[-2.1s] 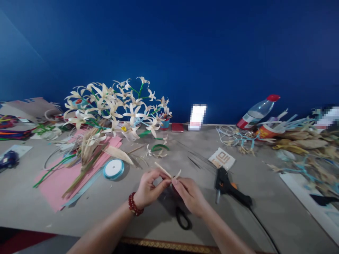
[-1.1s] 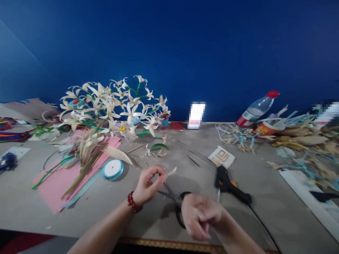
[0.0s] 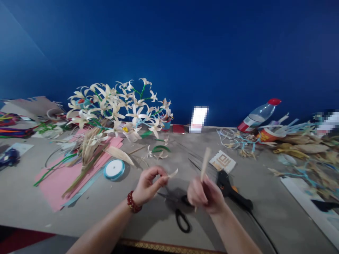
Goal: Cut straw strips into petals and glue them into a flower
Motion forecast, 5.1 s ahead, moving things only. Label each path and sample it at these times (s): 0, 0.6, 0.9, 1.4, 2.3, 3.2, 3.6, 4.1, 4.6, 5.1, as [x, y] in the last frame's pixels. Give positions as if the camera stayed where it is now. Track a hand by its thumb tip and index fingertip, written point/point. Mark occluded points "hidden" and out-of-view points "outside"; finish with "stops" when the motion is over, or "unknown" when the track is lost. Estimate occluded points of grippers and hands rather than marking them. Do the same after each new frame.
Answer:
thin wooden stick: [201, 179] [176, 188] [193, 175] [189, 189] [185, 184] [181, 182] [174, 177] [189, 183] [175, 178] [187, 171]
small cream straw petal strip: [172, 174] [173, 187] [169, 171] [172, 175] [172, 180] [173, 175] [173, 178] [165, 169] [173, 179] [169, 172]
left hand: [167, 178]/[165, 182] [170, 183]/[170, 187] [163, 172]/[161, 176] [167, 177]/[164, 180] [170, 178]/[169, 179] [169, 175]/[169, 178] [170, 178]/[170, 180] [166, 171]/[165, 173] [171, 179]/[171, 181] [168, 171]/[167, 173]
right hand: [201, 178]/[199, 201] [177, 185]/[185, 211] [193, 174]/[190, 195] [183, 173]/[181, 169] [173, 183]/[176, 191] [180, 174]/[180, 179] [175, 177]/[177, 183] [187, 179]/[188, 187] [175, 177]/[180, 186] [187, 169]/[190, 174]

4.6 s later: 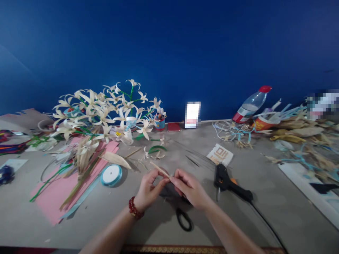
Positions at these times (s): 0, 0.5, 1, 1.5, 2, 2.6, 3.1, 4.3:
thin wooden stick: [171, 179] [185, 169] stops
small cream straw petal strip: [169, 179] [166, 172] [169, 179] [170, 178] [171, 175] [172, 173] [172, 175] [175, 176]
left hand: [168, 180]/[168, 181] [164, 171]/[163, 174] [167, 178]/[166, 180] [166, 181]/[168, 183] [162, 173]/[164, 174] [160, 173]/[164, 178] [161, 175]/[166, 178] [165, 178]/[166, 185]
right hand: [171, 177]/[178, 185] [185, 167]/[188, 172] [171, 182]/[168, 181] [175, 179]/[174, 182] [178, 176]/[178, 180] [180, 174]/[182, 180] [179, 176]/[180, 182] [179, 178]/[179, 183]

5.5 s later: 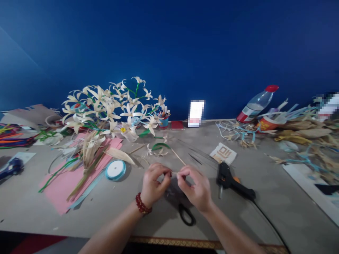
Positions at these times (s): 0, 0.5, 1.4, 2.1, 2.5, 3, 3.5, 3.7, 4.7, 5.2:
left hand: [168, 173]/[172, 176] [168, 172]/[171, 177] [169, 176]/[171, 181] [169, 175]/[172, 180] [170, 176]/[172, 181] [170, 176]/[172, 181] [170, 177]/[173, 182] [169, 176]/[172, 181] stops
right hand: [181, 176]/[182, 180] [183, 174]/[184, 178] [185, 169]/[183, 171] [184, 171]/[182, 173] [181, 173]/[180, 175] [180, 173]/[179, 177] [180, 172]/[180, 175] [180, 174]/[178, 174] [183, 171]/[182, 174] [179, 174]/[179, 177]

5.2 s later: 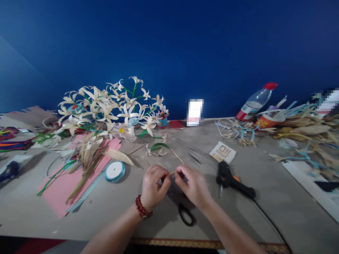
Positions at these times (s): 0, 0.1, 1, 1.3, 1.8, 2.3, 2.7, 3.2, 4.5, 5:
small cream straw petal strip: [173, 174] [172, 172] [171, 177] [171, 176] [172, 177] [174, 180] [174, 178] [172, 177] [174, 176] [175, 180]
right hand: [178, 174]/[177, 177] [182, 171]/[181, 174] [177, 179]/[170, 178] [174, 175]/[172, 178] [173, 175]/[176, 178] [179, 174]/[181, 180] [176, 173]/[178, 179] [177, 172]/[178, 179] [177, 172]/[179, 178] [178, 178]/[182, 181]

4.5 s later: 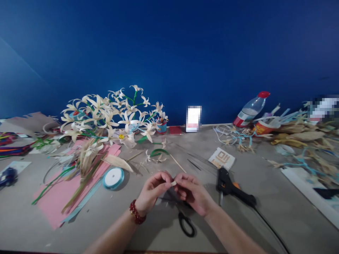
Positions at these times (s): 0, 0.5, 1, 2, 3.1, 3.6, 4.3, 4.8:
small cream straw petal strip: [173, 183] [175, 188] [173, 187] [175, 188] [174, 188] [161, 165] hidden hidden
left hand: [169, 183]/[169, 184] [170, 187]/[168, 189] [169, 187]/[167, 188] [169, 185]/[171, 188] [171, 186]/[169, 188] [158, 168]/[158, 169] [159, 160]/[162, 160] [160, 186]/[164, 177]
right hand: [177, 179]/[178, 186] [178, 185]/[181, 188] [177, 185]/[180, 189] [176, 185]/[179, 187] [176, 187]/[178, 189] [193, 172]/[194, 178] [179, 200]/[176, 203] [175, 217]/[169, 224]

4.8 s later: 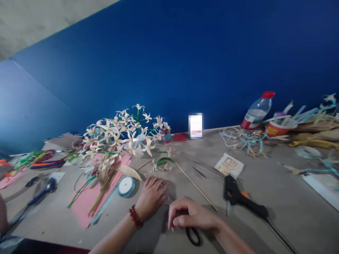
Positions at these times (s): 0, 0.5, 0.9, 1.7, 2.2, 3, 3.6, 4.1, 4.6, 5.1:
left hand: [166, 195]/[169, 186] [150, 192]/[156, 183] [167, 197]/[169, 193] [149, 185]/[151, 196] [156, 194]/[161, 195] [175, 210]/[179, 207] [165, 194]/[171, 194] [163, 192]/[169, 192] [165, 200]/[171, 203] [163, 191]/[169, 192]
right hand: [174, 225]/[170, 230] [171, 190]/[174, 196] [167, 192]/[170, 201] [179, 183]/[161, 204] [177, 189]/[163, 186] [166, 191]/[167, 197] [173, 191]/[171, 198] [175, 190]/[170, 190] [167, 190]/[171, 194] [171, 190]/[171, 194]

